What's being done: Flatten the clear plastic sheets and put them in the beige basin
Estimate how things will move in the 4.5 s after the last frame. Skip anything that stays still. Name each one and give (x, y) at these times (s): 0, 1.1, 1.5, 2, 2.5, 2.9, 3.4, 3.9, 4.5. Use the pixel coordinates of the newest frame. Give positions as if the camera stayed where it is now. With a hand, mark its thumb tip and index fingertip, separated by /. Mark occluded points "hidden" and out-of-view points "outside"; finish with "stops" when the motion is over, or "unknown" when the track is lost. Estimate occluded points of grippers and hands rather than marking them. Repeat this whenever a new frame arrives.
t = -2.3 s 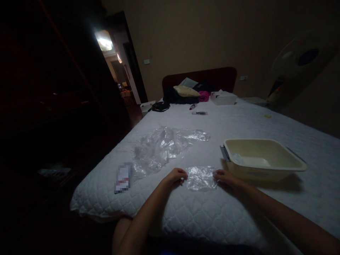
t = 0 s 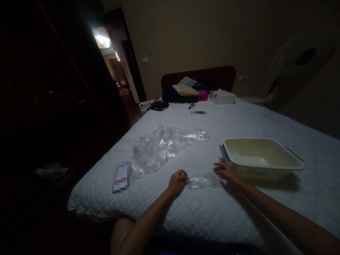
clear plastic sheet: (203, 181) (201, 183) (200, 184) (202, 183) (202, 182) (199, 187) (199, 189) (200, 186) (199, 179)
left hand: (185, 181)/(191, 181) (193, 202)/(195, 187) (191, 204)/(194, 189) (190, 205)/(193, 190) (190, 205)/(193, 191) (184, 199)/(188, 189) (195, 192)/(199, 188) (194, 188)/(195, 187) (194, 180)/(194, 186)
right hand: (218, 172)/(214, 166) (204, 201)/(200, 182) (210, 197)/(206, 180) (214, 188)/(213, 174) (202, 188)/(195, 185) (205, 186)/(199, 187) (205, 191)/(199, 187) (207, 190)/(204, 189) (204, 181)/(204, 184)

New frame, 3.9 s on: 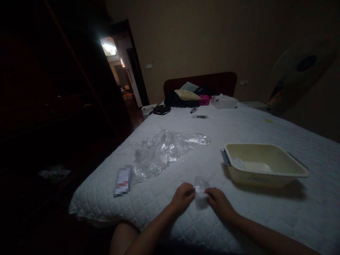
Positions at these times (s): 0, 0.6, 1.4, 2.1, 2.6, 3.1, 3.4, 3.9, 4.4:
clear plastic sheet: (201, 192) (200, 185) (199, 184) (198, 186) (197, 186) (198, 186) (197, 186) (197, 181) (199, 177)
left hand: (195, 193)/(196, 192) (195, 185)/(195, 192) (192, 184)/(191, 188) (192, 185)/(192, 189) (191, 195)/(195, 187) (191, 195)/(196, 187) (192, 194)/(195, 183) (198, 184)/(199, 184) (201, 181)/(202, 178)
right hand: (208, 196)/(205, 195) (205, 186)/(206, 190) (206, 183)/(204, 179) (204, 203)/(196, 186) (205, 203)/(198, 186) (204, 197)/(197, 192) (204, 194)/(202, 197) (201, 173)/(198, 175) (203, 171)/(203, 170)

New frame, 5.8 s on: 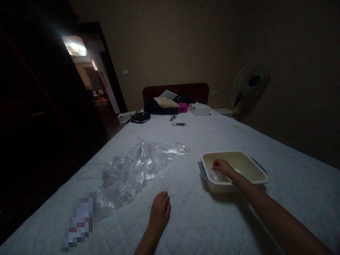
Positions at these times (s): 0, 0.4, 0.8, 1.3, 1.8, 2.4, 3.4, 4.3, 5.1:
clear plastic sheet: hidden hidden hidden hidden (147, 168) (151, 170) (170, 182) (171, 222) (165, 226)
left hand: (167, 202)/(170, 197) (167, 202)/(169, 197) (166, 202)/(169, 197) (165, 204)/(168, 199) (163, 206)/(167, 201) (163, 206)/(166, 202) (172, 193)/(169, 184) (165, 207)/(166, 205) (155, 212)/(157, 205)
right hand: (213, 167)/(214, 166) (211, 174)/(210, 171) unknown

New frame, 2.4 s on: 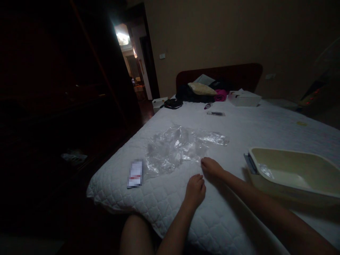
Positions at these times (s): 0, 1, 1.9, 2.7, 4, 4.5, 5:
clear plastic sheet: (191, 151) (220, 164) (216, 199) (209, 200) (209, 192) stops
left hand: (203, 184)/(207, 182) (221, 175)/(213, 166) (211, 185)/(210, 184) (199, 186)/(199, 181) (194, 182)/(200, 184) (196, 184)/(200, 183) (192, 182)/(198, 181)
right hand: (203, 164)/(202, 165) (228, 147)/(230, 152) (219, 180)/(217, 180) (208, 184)/(205, 174) (223, 176)/(220, 171) (219, 197)/(215, 193) (232, 206)/(233, 206)

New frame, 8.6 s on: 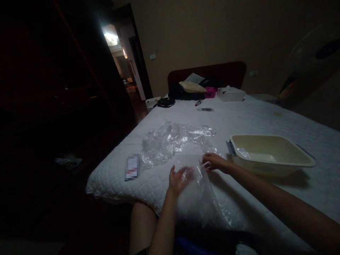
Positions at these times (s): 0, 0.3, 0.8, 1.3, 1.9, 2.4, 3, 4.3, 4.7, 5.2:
clear plastic sheet: (200, 191) (208, 195) (210, 189) (209, 185) (197, 179) (196, 179) (199, 180) (198, 175) stops
left hand: (176, 166)/(187, 167) (177, 165)/(189, 167) (188, 172)/(189, 166) (192, 171)/(191, 172) (184, 162)/(183, 163) (181, 161)/(180, 164) (185, 158)/(186, 161) (198, 187)/(199, 187) (197, 181)/(199, 183) (200, 181)/(196, 180)
right hand: (201, 159)/(202, 160) (206, 159)/(208, 160) (201, 169)/(204, 170) (209, 154)/(211, 157) (207, 162)/(209, 165) (206, 161)/(208, 163) (210, 162)/(212, 168) (219, 179)/(213, 176) stops

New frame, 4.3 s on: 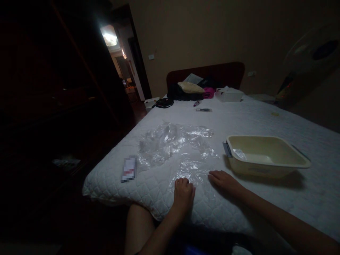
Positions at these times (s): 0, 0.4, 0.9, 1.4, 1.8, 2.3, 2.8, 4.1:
clear plastic sheet: (193, 177) (193, 178) (194, 177) (194, 181) (195, 181) (194, 179) (185, 181) (185, 180)
left hand: (193, 188)/(194, 189) (192, 183)/(194, 185) (195, 183)/(191, 182) (183, 176)/(184, 168) (181, 175)/(183, 169) (180, 180)/(185, 173) (171, 180)/(177, 176) (175, 182)/(179, 179)
right hand: (214, 181)/(208, 178) (214, 182)/(207, 178) (212, 180)/(209, 179) (208, 185)/(206, 174) (214, 189)/(208, 172) (210, 184)/(208, 174) (187, 185)/(185, 183) (184, 179)/(185, 178)

